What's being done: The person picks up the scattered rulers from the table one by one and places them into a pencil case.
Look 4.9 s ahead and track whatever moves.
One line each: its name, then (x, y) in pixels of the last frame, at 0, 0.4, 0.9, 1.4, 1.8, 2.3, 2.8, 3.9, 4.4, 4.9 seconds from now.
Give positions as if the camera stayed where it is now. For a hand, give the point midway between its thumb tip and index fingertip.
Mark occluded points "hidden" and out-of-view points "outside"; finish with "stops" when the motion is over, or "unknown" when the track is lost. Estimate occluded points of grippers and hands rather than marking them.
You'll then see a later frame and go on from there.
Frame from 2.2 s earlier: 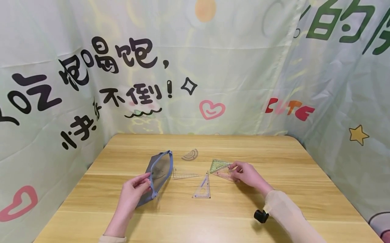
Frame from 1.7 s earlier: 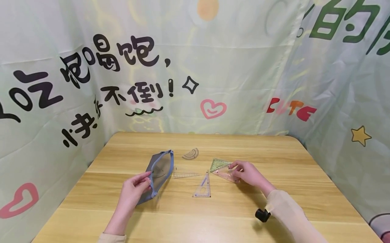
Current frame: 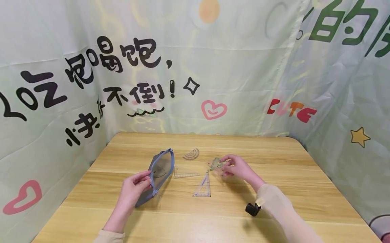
pink transparent triangle ruler: (216, 169) (212, 168) (207, 167) (203, 168) (199, 166) (194, 166) (189, 165) (180, 164) (175, 165) (171, 166)
right hand: (225, 166) (221, 166) (216, 165) (211, 165) (207, 165) (202, 163) (197, 161) (187, 160) (183, 160) (180, 161)

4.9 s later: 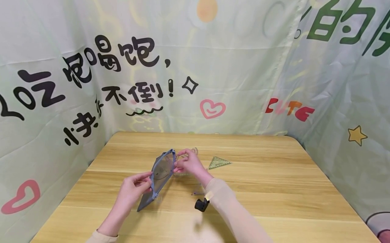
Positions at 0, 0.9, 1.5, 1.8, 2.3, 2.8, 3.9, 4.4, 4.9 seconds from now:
right hand: (179, 160) (176, 162) (177, 162) (178, 162) (181, 160) (184, 162) (193, 167) (197, 174) (199, 179)

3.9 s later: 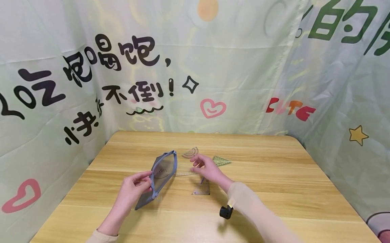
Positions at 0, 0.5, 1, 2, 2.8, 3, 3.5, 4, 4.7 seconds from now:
right hand: (193, 167) (198, 174) (200, 179) (206, 186) (210, 187) (211, 187) stops

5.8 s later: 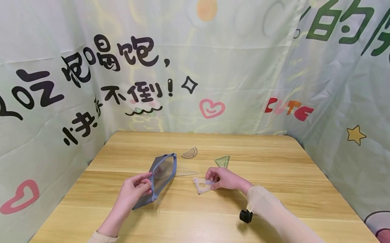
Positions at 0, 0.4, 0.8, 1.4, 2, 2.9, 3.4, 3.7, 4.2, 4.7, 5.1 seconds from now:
purple transparent triangle ruler: (204, 186) (204, 185) (203, 185) (202, 185) (200, 183) (194, 178) (188, 172) (186, 169) (184, 168) (180, 167) (176, 166)
right hand: (212, 185) (211, 185) (210, 185) (209, 183) (208, 184) (202, 179) (196, 173) (194, 171) (191, 168) (188, 167) (184, 166)

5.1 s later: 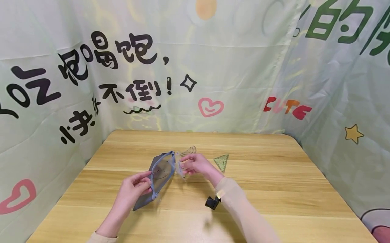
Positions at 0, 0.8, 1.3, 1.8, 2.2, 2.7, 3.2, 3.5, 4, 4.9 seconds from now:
purple transparent triangle ruler: (175, 165) (170, 167) (167, 168) (165, 168) (164, 169) (163, 169) (163, 171) (163, 171) hidden hidden
right hand: (183, 164) (179, 164) (176, 165) (174, 165) (173, 165) (171, 165) (172, 165) (174, 165) (177, 163) (183, 160)

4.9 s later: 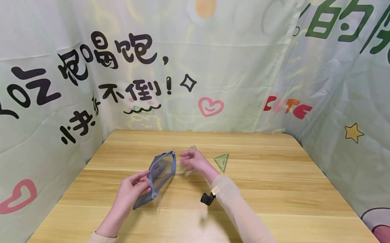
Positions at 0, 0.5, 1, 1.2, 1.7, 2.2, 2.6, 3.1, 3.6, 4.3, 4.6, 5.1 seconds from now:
right hand: (183, 160) (189, 159) (196, 158) (199, 158) (207, 157) (213, 157) (216, 155) (218, 156) (219, 158) (224, 161) stops

